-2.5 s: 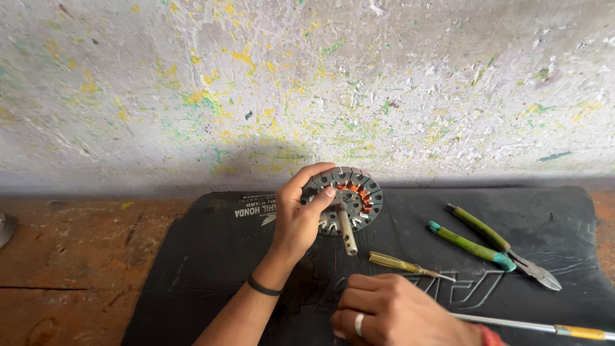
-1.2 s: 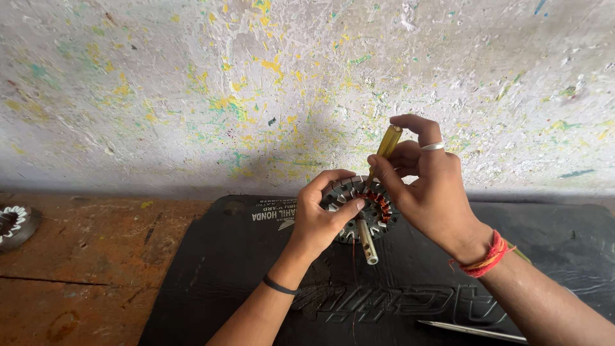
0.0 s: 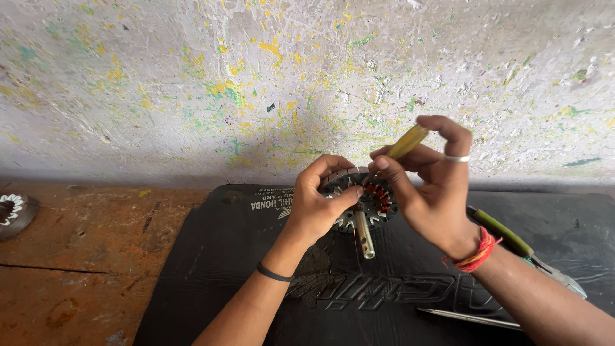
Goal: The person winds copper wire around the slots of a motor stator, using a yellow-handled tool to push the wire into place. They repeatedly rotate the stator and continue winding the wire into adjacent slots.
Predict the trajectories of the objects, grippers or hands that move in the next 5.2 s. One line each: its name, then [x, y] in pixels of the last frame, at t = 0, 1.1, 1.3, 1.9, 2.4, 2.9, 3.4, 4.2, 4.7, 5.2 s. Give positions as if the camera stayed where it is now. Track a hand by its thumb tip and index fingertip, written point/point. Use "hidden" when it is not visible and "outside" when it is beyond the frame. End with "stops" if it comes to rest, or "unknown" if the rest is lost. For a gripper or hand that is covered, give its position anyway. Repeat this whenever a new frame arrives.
motor stator with metal shaft: [358, 204] [349, 207] [340, 215] [338, 223] [340, 223] [352, 215] [363, 209] [362, 211] [358, 210] [355, 211]
small yellow-handled screwdriver: [394, 156] [392, 161] [373, 174] [384, 173] [390, 189] [420, 229] [417, 267] stops
left hand: [359, 192]/[353, 172] [339, 186]/[345, 161] [327, 181]/[341, 162] [333, 193]/[360, 175] [332, 196]/[356, 187] [337, 190]/[340, 183] [353, 186]/[350, 180] [350, 192]/[348, 188] [345, 177]/[347, 186] [345, 187]/[343, 189]
right hand: [384, 161]/[426, 120] [386, 161]/[408, 125] [370, 179]/[387, 138] [371, 186]/[399, 140] [374, 195]/[406, 162] [426, 224]/[414, 219] [381, 190]/[374, 162] [376, 203]/[378, 177] [371, 203]/[369, 180] [372, 217]/[354, 199]

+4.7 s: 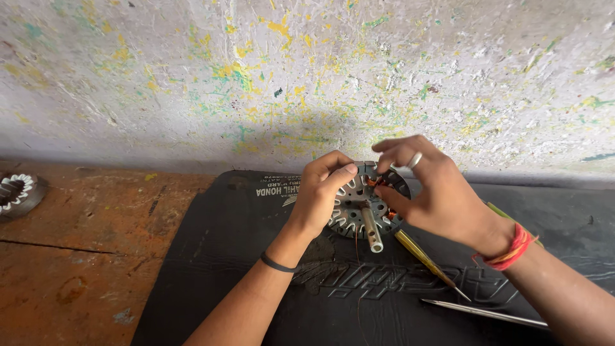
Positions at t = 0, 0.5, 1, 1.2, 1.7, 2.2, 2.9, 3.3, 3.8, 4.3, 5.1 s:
motor stator with metal shaft: [366, 201] [363, 201] [362, 200] [361, 202] [365, 202] [374, 207] [373, 203] [382, 207] [383, 210] [389, 209] [369, 196]
thin copper wire: [357, 258] [348, 250] [398, 249] [397, 238] [391, 251] [392, 262] [375, 282] [378, 297] [397, 302] [410, 311] [402, 251]
left hand: [354, 167]/[355, 176] [353, 177]/[351, 179] [363, 171]/[352, 177] [362, 173]/[354, 176] [373, 184]/[362, 164] [386, 200]/[378, 177] [378, 201]/[380, 176] [381, 200]/[395, 179] [375, 194]/[384, 183] [387, 191]/[386, 186] [372, 175]/[371, 158]
right hand: [380, 194]/[380, 170] [382, 208]/[363, 189] [383, 182]/[382, 182] [386, 179]/[385, 188] [396, 186]/[386, 184] [401, 151]/[402, 148] [409, 184]/[403, 178] [391, 225]/[392, 205] [392, 227]/[393, 209] [394, 230]/[394, 218] [406, 290]/[401, 283]

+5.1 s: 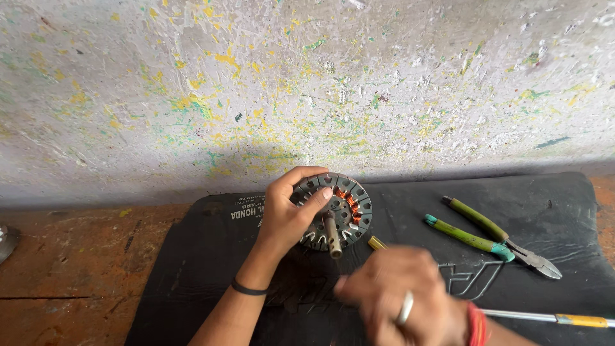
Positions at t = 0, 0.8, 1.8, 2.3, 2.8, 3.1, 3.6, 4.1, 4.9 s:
motor stator with metal shaft: [331, 211] [342, 217] [351, 214] [362, 226] [344, 215] [346, 222] [344, 224] [343, 223] [343, 214]
thin copper wire: [338, 269] [362, 319] [418, 262] [416, 290] [404, 307] [393, 301] [406, 304] [389, 308] [374, 321]
left hand: [330, 192]/[328, 175] [340, 206]/[339, 191] [345, 207]/[349, 187] [370, 231]/[371, 208] [338, 208]/[339, 186] [336, 215]/[346, 187] [332, 216]/[347, 187] [327, 216]/[336, 197] [324, 195]/[332, 190]
right hand: [364, 302]/[356, 296] [362, 244]/[335, 228] [380, 198]/[381, 191] [387, 197]/[389, 195] [359, 223]/[365, 218] [353, 226]/[356, 217] [365, 220]/[368, 214] [345, 233]/[348, 220] [345, 261]/[345, 259]

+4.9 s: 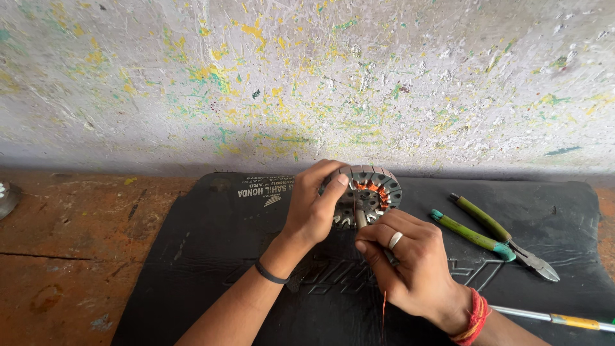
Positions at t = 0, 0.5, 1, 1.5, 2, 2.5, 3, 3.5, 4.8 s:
motor stator with metal shaft: [362, 197] [350, 193] [343, 192] [341, 192] [346, 195] [345, 192] [345, 193] [346, 194] [343, 200]
small yellow-handled screwdriver: [386, 241] [386, 241] [386, 241] [407, 216] [364, 131] [364, 134] [364, 138] [362, 143] [383, 149]
thin copper wire: [383, 306] [335, 270] [338, 299] stops
left hand: [345, 176]/[352, 172] [329, 166]/[343, 155] [334, 169]/[335, 153] [338, 173]/[336, 153] [343, 172]/[344, 154] [343, 171]/[344, 154] [343, 173]/[344, 157] [343, 180]/[347, 157] [334, 183]/[339, 159]
right hand: [362, 244]/[363, 242] outside/[318, 337] [444, 187]/[426, 175] [401, 212]/[407, 206] [355, 140]/[375, 116] [350, 152]/[369, 142] [354, 152]/[364, 146] [351, 151]/[367, 149] [374, 145]/[377, 147]

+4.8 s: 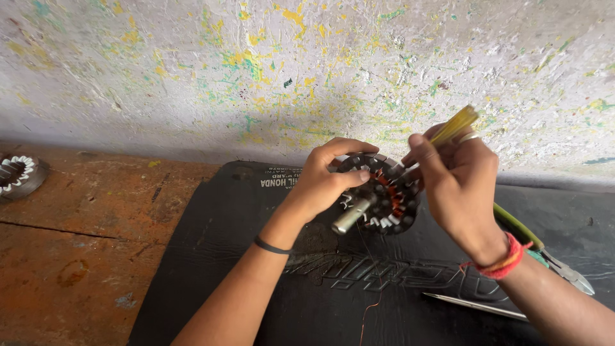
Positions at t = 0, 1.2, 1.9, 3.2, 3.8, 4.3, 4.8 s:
motor stator with metal shaft: [376, 193] [373, 211] [382, 203] [384, 196] [387, 190] [383, 192] [378, 192]
small yellow-handled screwdriver: [437, 140] [431, 152] [474, 126] [448, 245] stops
thin copper wire: [369, 308] [369, 308] [369, 308] [369, 308] [379, 300] [348, 262] [364, 242]
left hand: [368, 176]/[374, 151] [360, 199]/[378, 176] [371, 190]/[378, 171] [381, 170]/[382, 173] [379, 188]/[371, 187] [362, 228]/[366, 231] [366, 165]/[373, 167]
right hand: [416, 137]/[418, 140] [393, 164]/[393, 168] [436, 125]/[424, 147] [391, 183]/[391, 174] [389, 188]/[389, 171] [385, 193]/[384, 151] [384, 186]/[383, 184]

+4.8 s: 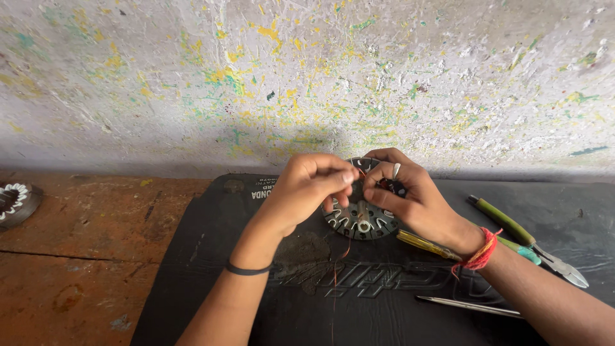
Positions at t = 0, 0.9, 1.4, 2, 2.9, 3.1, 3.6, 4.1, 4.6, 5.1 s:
thin copper wire: [343, 255] [330, 261] [324, 265] [323, 264] [321, 268] [318, 272] [307, 281] [298, 277] [305, 270] [337, 260]
left hand: [349, 175]/[356, 177] [352, 173]/[357, 149] [350, 177]/[345, 175] [350, 204]/[347, 201] [348, 201]/[342, 200] [347, 207]/[340, 206] [338, 230]/[338, 228] [337, 244]/[344, 243] [348, 255]/[353, 256] [356, 170]/[351, 172]
right hand: [368, 195]/[367, 193] [362, 188]/[361, 161] [365, 192]/[364, 170] [368, 207]/[369, 189] [365, 208]/[367, 196] [363, 213]/[367, 204] [364, 205]/[370, 207] [362, 202]/[365, 198] [373, 199]/[360, 191] [366, 193]/[365, 161]

